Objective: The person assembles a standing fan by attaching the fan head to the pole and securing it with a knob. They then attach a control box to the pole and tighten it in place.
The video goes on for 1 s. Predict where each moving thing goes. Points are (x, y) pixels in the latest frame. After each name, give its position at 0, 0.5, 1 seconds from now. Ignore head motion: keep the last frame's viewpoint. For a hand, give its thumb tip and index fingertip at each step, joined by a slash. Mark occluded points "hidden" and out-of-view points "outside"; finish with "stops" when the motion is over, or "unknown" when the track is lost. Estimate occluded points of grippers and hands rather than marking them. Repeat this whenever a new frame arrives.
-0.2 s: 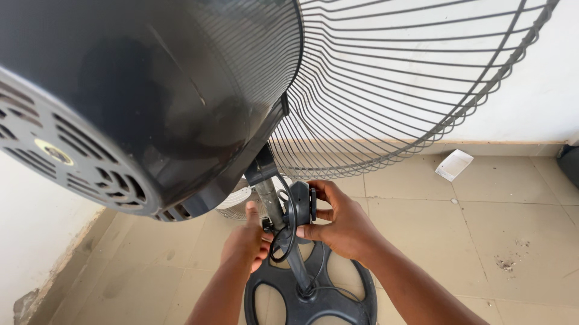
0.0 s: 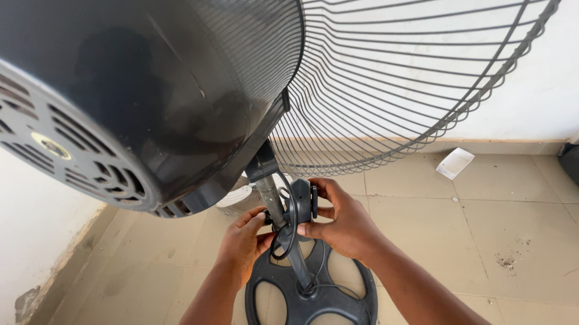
black fan control box: (301, 201) (307, 221) (313, 253)
small black knob with screw: (268, 218) (261, 223) (241, 263)
left hand: (261, 214)/(270, 210) (258, 223)/(256, 223) (237, 265)/(233, 259)
right hand: (298, 230)/(310, 181) (296, 245)/(329, 202) (313, 263)/(344, 231)

